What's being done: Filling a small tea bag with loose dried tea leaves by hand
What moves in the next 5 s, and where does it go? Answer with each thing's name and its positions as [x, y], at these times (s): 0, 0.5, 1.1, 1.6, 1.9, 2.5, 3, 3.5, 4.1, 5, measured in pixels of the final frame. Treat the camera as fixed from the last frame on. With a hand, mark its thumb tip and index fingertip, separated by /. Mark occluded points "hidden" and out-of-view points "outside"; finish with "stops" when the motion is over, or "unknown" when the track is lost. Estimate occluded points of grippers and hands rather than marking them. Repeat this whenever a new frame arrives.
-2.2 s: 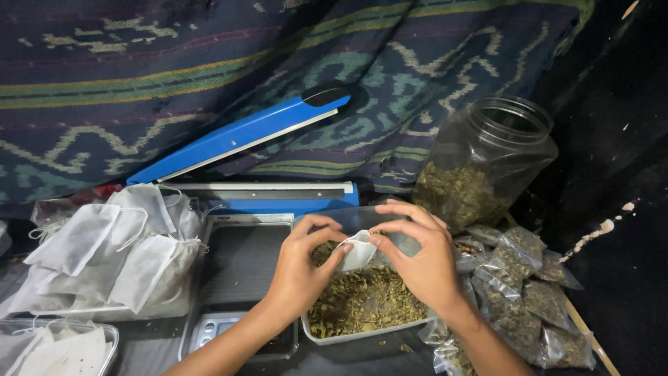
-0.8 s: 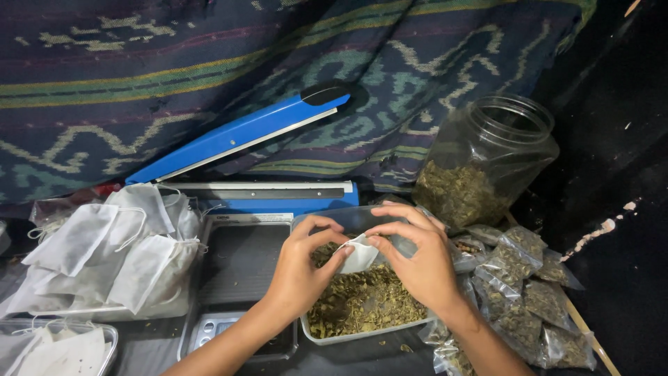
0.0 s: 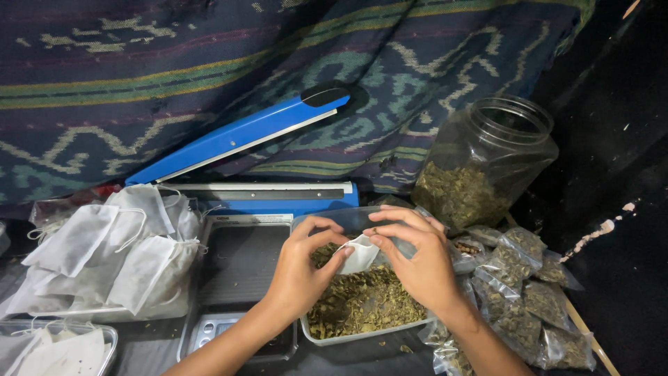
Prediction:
left hand: [349, 248]/[349, 246] [349, 248]/[348, 245] [347, 245]/[345, 243] [345, 242]/[342, 242] [343, 241]/[340, 247] [340, 238]/[334, 242] [341, 239]/[337, 243] [342, 239]/[341, 237] [345, 242]/[343, 240] [351, 254]/[351, 249]
right hand: [371, 237]/[367, 233] [365, 246]/[372, 243] [373, 233]/[367, 230] [367, 244]/[367, 242] [366, 250]/[365, 237] [356, 320]/[335, 284] [368, 286]/[365, 278] [387, 307]/[401, 300] [378, 266]/[384, 262] [371, 242]/[369, 238]

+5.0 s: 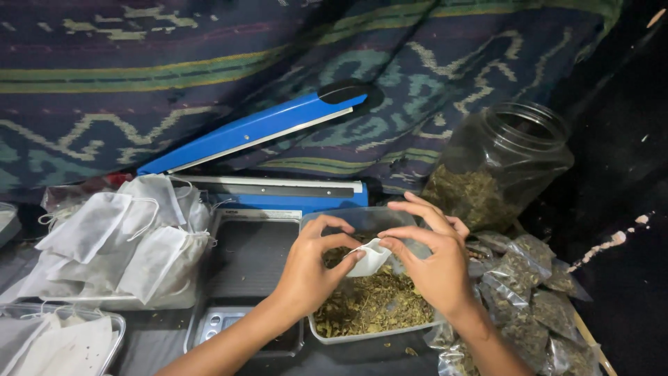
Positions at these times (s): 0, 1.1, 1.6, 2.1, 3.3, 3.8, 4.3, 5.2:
small white drawstring tea bag: [368, 259] [369, 258] [367, 257] [366, 245] [370, 239] [370, 243] [362, 244] [366, 247]
left hand: [360, 253]/[360, 248] [360, 253]/[360, 247] [361, 250]/[361, 245] [352, 239]/[351, 234] [354, 240]/[349, 237] [355, 239]/[351, 234] [353, 239]/[352, 236] [356, 241]/[354, 239]
right hand: [382, 242]/[380, 238] [382, 238]/[376, 238] [376, 243]/[378, 240] [378, 245]/[377, 241] [389, 231]/[389, 232] [382, 238]/[384, 234] [378, 251]/[378, 241] [379, 286]/[386, 286]

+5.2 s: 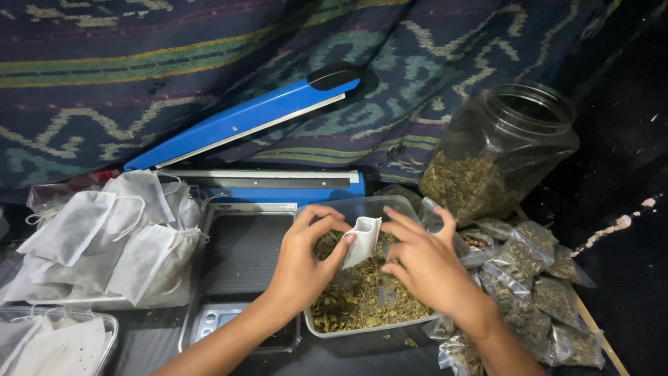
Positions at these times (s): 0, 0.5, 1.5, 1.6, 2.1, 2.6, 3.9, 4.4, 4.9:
small white drawstring tea bag: [361, 240] [365, 247] [366, 257] [366, 256] [365, 257] [365, 254] [360, 247] stops
left hand: [351, 234]/[349, 233] [355, 242]/[355, 238] [359, 249]/[360, 244] [359, 249]/[359, 244] [360, 251]/[362, 243] [357, 246]/[358, 242] [353, 240]/[353, 237] stops
right hand: [376, 279]/[383, 278] [387, 223]/[389, 226] [370, 241]/[374, 235] [374, 238]/[373, 236] [373, 237]/[368, 238] [385, 225]/[370, 221] [381, 225]/[383, 226] [373, 236]/[371, 224] [373, 243]/[372, 242]

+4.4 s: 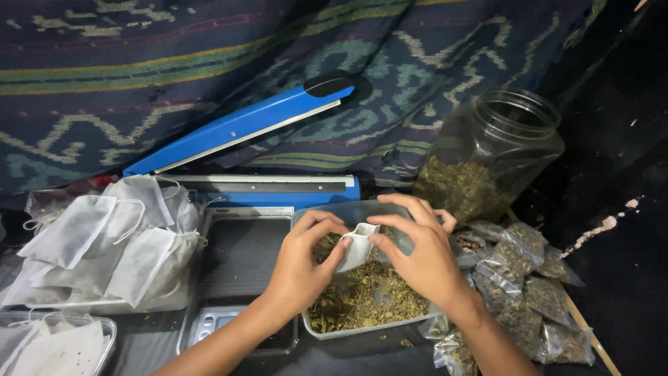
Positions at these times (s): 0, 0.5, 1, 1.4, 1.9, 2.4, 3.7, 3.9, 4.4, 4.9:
right hand: [369, 237]/[367, 226] [369, 244]/[368, 243] [376, 233]/[375, 231] [368, 260]/[373, 236] [372, 290]/[377, 287] [372, 272]/[371, 266] [373, 233]/[374, 232] [373, 233]/[372, 230] stops

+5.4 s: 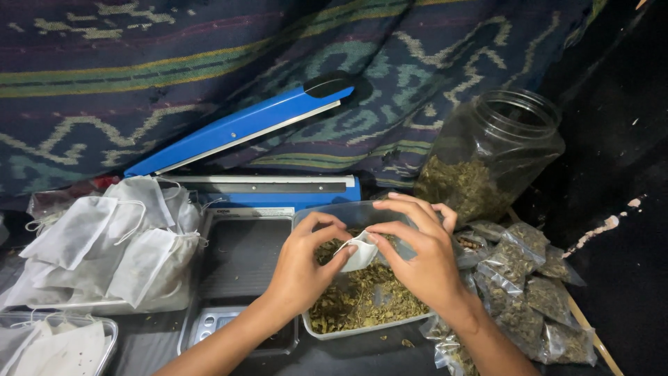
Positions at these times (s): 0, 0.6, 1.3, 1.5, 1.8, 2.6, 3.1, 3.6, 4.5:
small white drawstring tea bag: [359, 253] [358, 253] [355, 238] [358, 241] [357, 247] [355, 241] [358, 243] [360, 246] [360, 254]
left hand: [353, 247]/[351, 241] [354, 247]/[352, 241] [342, 234]/[340, 228] [341, 233]/[339, 229] [350, 238]/[348, 237] [344, 236]/[344, 233] [347, 237]/[345, 234] [349, 241]/[350, 239] [355, 248]/[353, 244]
right hand: [367, 237]/[369, 232] [369, 236]/[369, 235] [368, 243]/[372, 242] [371, 238]/[374, 241] [366, 245]/[366, 244] [363, 300]/[365, 262] [370, 290]/[378, 290] [382, 232]/[385, 226] [373, 237]/[370, 237]

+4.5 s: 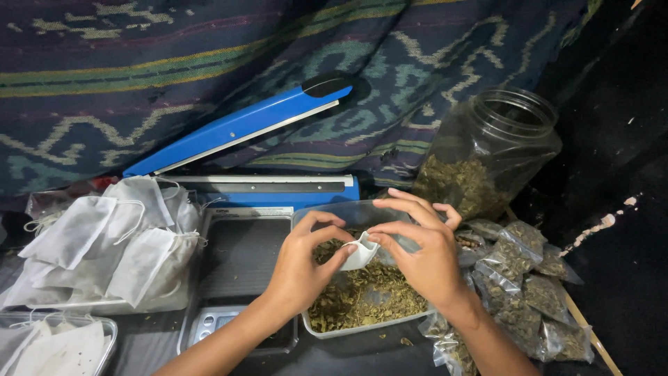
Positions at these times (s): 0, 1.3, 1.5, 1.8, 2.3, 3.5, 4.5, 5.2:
small white drawstring tea bag: [358, 253] [357, 241] [359, 238] [357, 239] [354, 239] [356, 239] [356, 247] [358, 245]
left hand: [353, 246]/[352, 242] [344, 235]/[344, 232] [342, 234]/[343, 229] [344, 235]/[342, 231] [343, 234]/[343, 232] [344, 234]/[343, 232] [349, 241]/[348, 236] [349, 239]/[347, 235]
right hand: [371, 236]/[368, 235] [369, 240]/[370, 238] [374, 233]/[375, 231] [372, 235]/[370, 235] [368, 245]/[372, 228] [369, 270]/[371, 269] [370, 232]/[368, 233] [373, 228]/[367, 227]

